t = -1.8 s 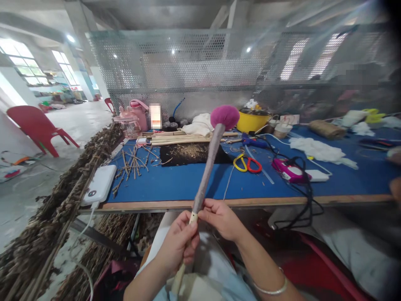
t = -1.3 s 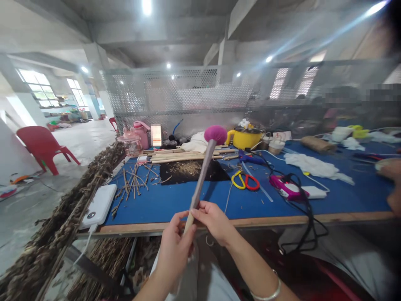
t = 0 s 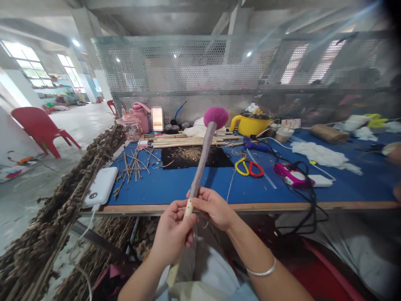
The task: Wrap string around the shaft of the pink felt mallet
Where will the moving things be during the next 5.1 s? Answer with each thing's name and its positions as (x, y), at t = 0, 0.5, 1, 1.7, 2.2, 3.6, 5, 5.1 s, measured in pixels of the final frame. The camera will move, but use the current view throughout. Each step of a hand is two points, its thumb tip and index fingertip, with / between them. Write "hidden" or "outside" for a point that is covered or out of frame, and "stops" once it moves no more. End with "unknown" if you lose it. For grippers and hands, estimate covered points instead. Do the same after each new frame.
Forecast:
grey string: (205, 224) (201, 222) (203, 228) (200, 230) (205, 231) (203, 232) stops
left hand: (195, 212)/(192, 205) (193, 217)/(190, 205) (193, 215)/(189, 204) (184, 212)/(186, 206) (193, 219)/(189, 208) (193, 219)/(191, 211) (191, 215)/(186, 209) (191, 215)/(186, 210)
right hand: (190, 200)/(188, 197) (188, 201)/(190, 199) (192, 203)/(189, 199) (189, 206)/(187, 202) (189, 204)/(187, 203) (186, 207)/(188, 204) stops

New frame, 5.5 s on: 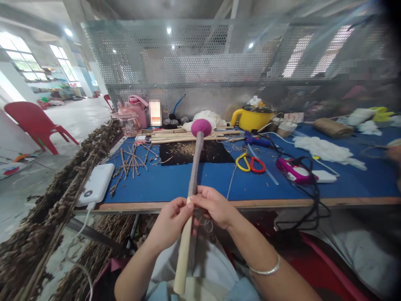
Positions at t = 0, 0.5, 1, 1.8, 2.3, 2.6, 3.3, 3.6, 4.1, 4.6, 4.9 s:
pink-headed wooden mallet: (194, 180) (196, 157) (195, 149) (198, 152) (200, 153) (206, 153) (204, 153) stops
grey string: (206, 224) (209, 196) (212, 184) (213, 177) (214, 175) (213, 177) (215, 177) stops
left hand: (195, 201)/(196, 209) (199, 179)/(195, 180) (185, 125)/(180, 127) (208, 161)/(210, 169) (209, 165)/(206, 170) (204, 162)/(200, 168) (207, 160)/(203, 169) (208, 166)/(199, 171) (208, 159)/(205, 169) (210, 161)/(209, 167) (210, 166)/(202, 170)
right hand: (189, 195)/(190, 198) (192, 172)/(194, 174) (195, 156)/(199, 158) (201, 157)/(199, 161) (203, 158)/(201, 162) (203, 160)/(203, 162) (203, 157)/(204, 161) stops

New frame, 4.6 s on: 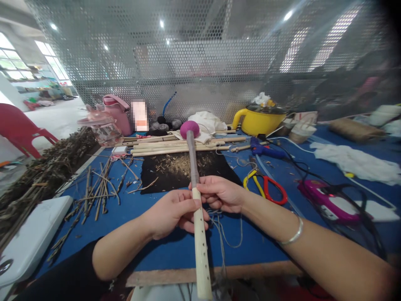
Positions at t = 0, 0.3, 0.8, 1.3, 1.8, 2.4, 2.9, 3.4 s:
left hand: (206, 202)/(205, 208) (207, 207)/(194, 211) (206, 204)/(199, 212) (205, 203)/(198, 210) (206, 208)/(205, 213) (206, 214)/(202, 214) (204, 210)/(195, 213) (206, 208)/(193, 213)

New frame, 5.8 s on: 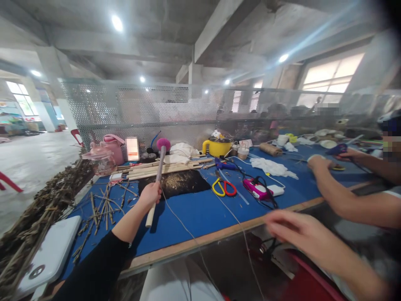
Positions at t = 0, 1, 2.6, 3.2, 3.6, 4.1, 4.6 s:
pink-headed wooden mallet: (159, 178) (155, 174) (155, 177) (166, 173) (165, 173) (171, 168) (172, 170)
grey string: (190, 235) (185, 226) (185, 233) (181, 229) (187, 223) (193, 222) (193, 219)
left hand: (161, 182)/(160, 187) (157, 179)/(157, 185) (158, 181)/(157, 187) (165, 182)/(166, 191) (160, 173)/(170, 177) (179, 184)/(172, 179) (176, 183)/(178, 188)

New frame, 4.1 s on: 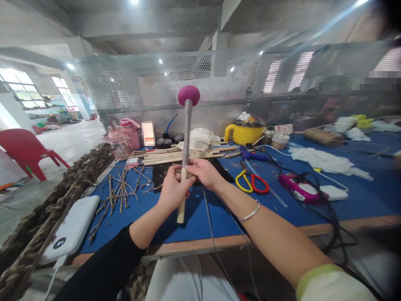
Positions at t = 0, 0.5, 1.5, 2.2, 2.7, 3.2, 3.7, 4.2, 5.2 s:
left hand: (195, 175)/(186, 167) (191, 173)/(193, 178) (190, 172)/(189, 178) (188, 177)/(184, 169) (189, 175)/(186, 173) (189, 172)/(188, 173) (189, 177)/(184, 168) (189, 180)/(185, 171) (191, 177)/(186, 166)

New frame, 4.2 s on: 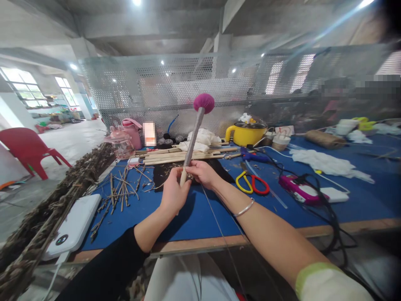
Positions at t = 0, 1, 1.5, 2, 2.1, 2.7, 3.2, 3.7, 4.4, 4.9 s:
left hand: (190, 180)/(185, 171) (192, 177)/(187, 166) (194, 172)/(189, 169) (194, 175)/(188, 171) (194, 176)/(188, 170) (191, 179)/(187, 171) (191, 178)/(189, 174) (192, 171)/(192, 173) (193, 174)/(191, 168) (191, 177)/(187, 172)

